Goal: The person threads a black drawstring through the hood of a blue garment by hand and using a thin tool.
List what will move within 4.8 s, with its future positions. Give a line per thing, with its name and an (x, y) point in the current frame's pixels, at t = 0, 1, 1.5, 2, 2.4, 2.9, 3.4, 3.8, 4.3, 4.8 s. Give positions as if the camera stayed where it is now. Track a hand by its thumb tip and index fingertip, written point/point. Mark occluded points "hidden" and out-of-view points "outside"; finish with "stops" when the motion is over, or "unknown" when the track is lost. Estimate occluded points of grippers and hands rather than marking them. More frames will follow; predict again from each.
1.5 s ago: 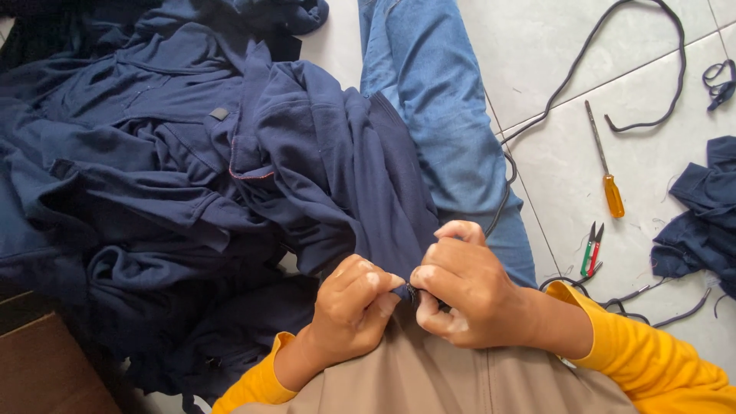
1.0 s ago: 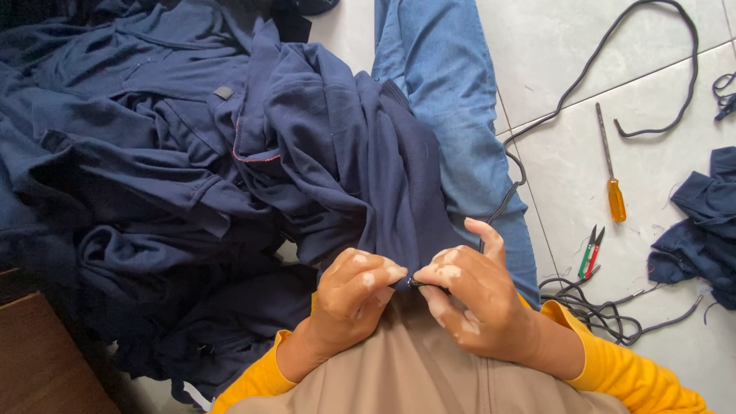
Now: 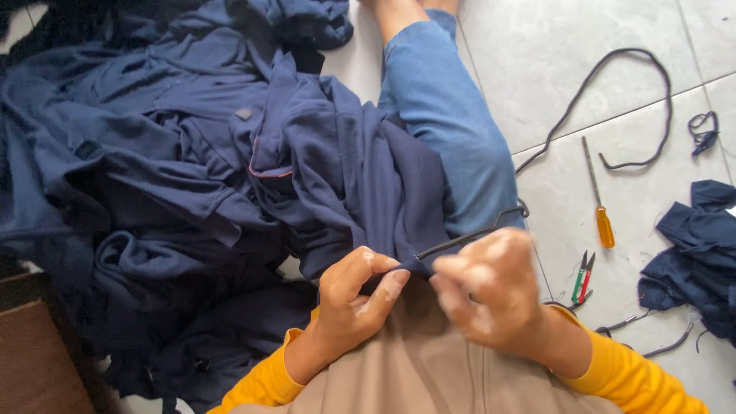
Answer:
navy blue hoodie: (345, 178) (391, 212) (395, 189) (366, 165) (353, 176) (387, 164) (399, 165) (396, 164) (398, 160) (414, 161)
black drawstring: (563, 121) (664, 72) (720, 66) (516, 79) (406, 85) (411, 97) (416, 97) (412, 95) (420, 87) (435, 87)
left hand: (400, 273)/(395, 273) outside/(474, 376) (565, 178)/(560, 162) outside (453, 231)/(440, 213) (443, 219)/(443, 213) (445, 223)/(450, 225) (452, 223)/(460, 219) (459, 228)/(460, 224) (472, 247)/(470, 247)
right hand: (434, 276)/(441, 257) (560, 196)/(574, 191) (468, 252)/(511, 214) (661, 177)/(628, 150) (469, 225)/(458, 189) (476, 212)/(470, 210) (474, 221)/(468, 223) (474, 227)/(468, 223) (496, 253)/(512, 239) (496, 251)/(495, 255)

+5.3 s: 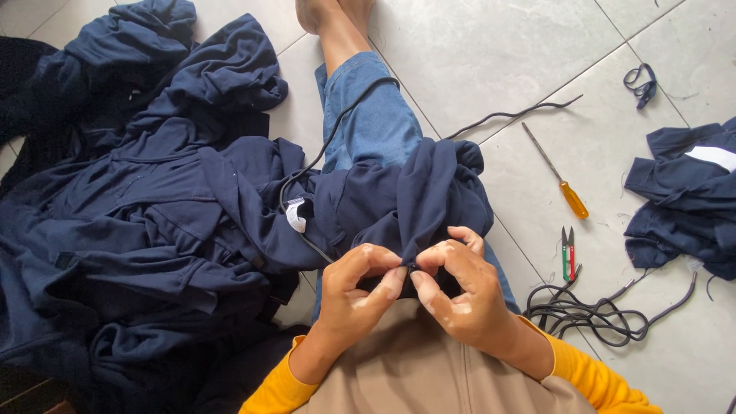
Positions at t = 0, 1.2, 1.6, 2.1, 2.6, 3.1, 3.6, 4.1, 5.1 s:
navy blue hoodie: (333, 205) (330, 201) (320, 209) (115, 373) (241, 315) (337, 173) (333, 192) stops
black drawstring: (330, 138) (326, 135) (312, 145) (291, 159) (265, 177) (229, 202) (274, 213) (295, 212) (304, 211)
left hand: (395, 270)/(396, 267) (363, 240)/(369, 241) (340, 263)/(343, 262) unknown
right hand: (419, 274)/(425, 274) (446, 189)/(461, 157) (449, 161)/(447, 151) (73, 283)/outside (395, 91)/(393, 82) (529, 123)/(505, 132) (448, 170)/(450, 163) (459, 174)/(459, 171) (457, 171)/(457, 171)

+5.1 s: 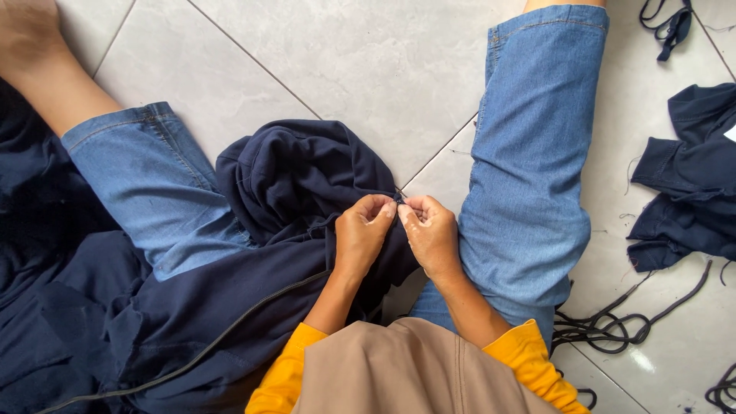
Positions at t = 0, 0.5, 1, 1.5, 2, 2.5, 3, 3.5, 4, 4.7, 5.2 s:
navy blue hoodie: (241, 293) (243, 287) (242, 285) (240, 281) (205, 338) (237, 346) (98, 165) (285, 65) (323, 30) (190, 64) (211, 140)
black drawstring: (195, 360) (203, 352) (208, 346) (204, 348) outside outside (382, 20) (185, 94) (231, 43) (24, 18) (28, 142)
left hand: (391, 206)/(392, 202) (393, 200)/(394, 199) (393, 202)/(395, 202) (396, 202)/(397, 201) (365, 265)/(368, 262) (257, 390)/(230, 370) outside (320, 244)/(323, 228) (333, 205)/(327, 195) (288, 307)/(283, 289) (192, 336)/(183, 345)
right hand: (403, 206)/(404, 203) (407, 202)/(406, 199) (409, 202)/(407, 200) (411, 201)/(409, 199) (385, 269)/(358, 253) (422, 237)/(410, 239) (629, 339)/(669, 355) (414, 237)/(413, 238) (405, 142)/(436, 130) (389, 197)/(344, 169) (527, 22)/(505, 9)

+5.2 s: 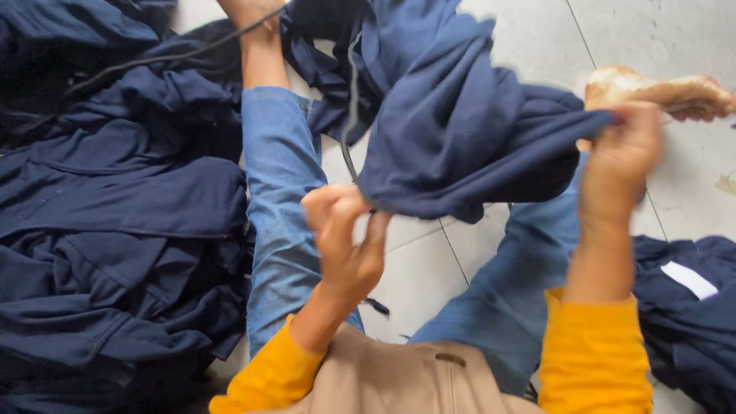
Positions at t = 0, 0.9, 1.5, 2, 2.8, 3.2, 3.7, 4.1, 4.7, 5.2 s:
navy blue hoodie: (443, 109) (456, 136) (451, 137) (465, 151) (462, 162) (462, 156) (462, 158) (463, 158) (464, 160) (462, 171)
black drawstring: (353, 69) (372, 121) (372, 132) (369, 140) (361, 157) (360, 160) (362, 159) (366, 160) (364, 165) (360, 175)
left hand: (382, 203)/(375, 206) (425, 204)/(417, 207) (409, 186)/(407, 176) (431, 232)/(438, 220) (424, 243)/(426, 239) (428, 228)/(424, 220) (422, 229)/(428, 219) (432, 230)/(438, 213) (427, 237)/(430, 231) (411, 246)/(414, 240)
right hand: (598, 127)/(592, 116) (473, 229)/(462, 221) (446, 223)/(444, 223) (439, 245)/(437, 237) (433, 252)/(437, 242) (446, 236)/(451, 232) (444, 239)/(445, 231) (446, 241)/(453, 235) (436, 242)/(436, 238) (426, 246)/(418, 241)

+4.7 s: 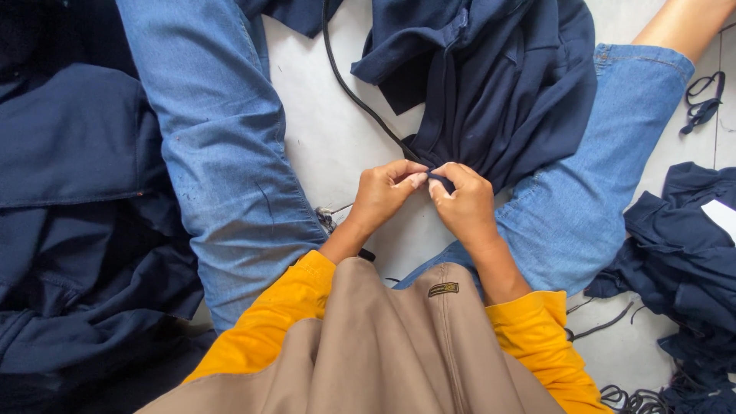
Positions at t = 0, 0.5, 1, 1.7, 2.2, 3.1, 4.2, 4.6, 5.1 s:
navy blue hoodie: (483, 63) (478, 80) (478, 75) (481, 79) (480, 77) (476, 79) (474, 79) (469, 52) (474, 66)
black drawstring: (336, 71) (331, 85) (340, 84) (343, 86) (342, 86) (331, 81) (331, 76) (319, 51) (318, 58)
left hand: (422, 176)/(426, 168) (401, 185)/(405, 178) (407, 181)/(410, 182) (416, 181)/(414, 180) (419, 181)/(416, 182) (405, 179)/(408, 178) (406, 172)/(409, 177) (404, 180)/(408, 174) (413, 182)/(409, 171)
right hand: (433, 181)/(434, 177) (420, 186)/(410, 178) (429, 180)/(425, 174) (432, 179)/(432, 172) (434, 181)/(433, 173) (425, 181)/(424, 174) (425, 178)/(423, 175) (419, 181)/(422, 174) (427, 191)/(424, 186)

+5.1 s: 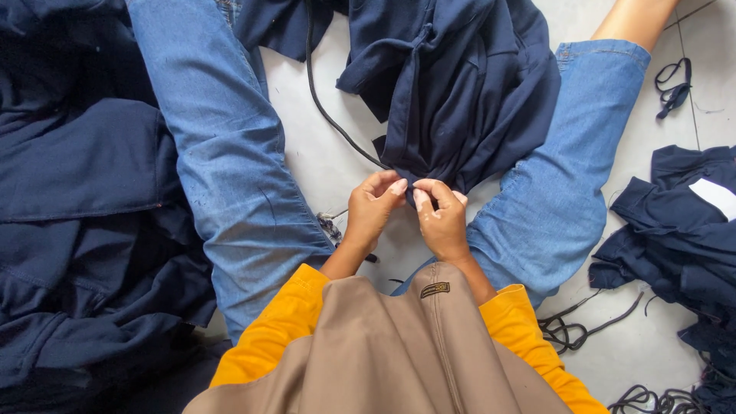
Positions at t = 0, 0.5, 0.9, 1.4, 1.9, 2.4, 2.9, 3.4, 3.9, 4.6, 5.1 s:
black drawstring: (311, 80) (319, 80) (330, 78) (331, 80) (324, 74) (320, 69) (319, 73) (314, 81) stops
right hand: (419, 190)/(415, 186) (419, 189)/(416, 181) (420, 181)/(421, 181) (427, 183)/(423, 179) (420, 189)/(425, 177) (423, 178)/(421, 176) (423, 178)/(420, 180) (420, 180)/(417, 175) stops

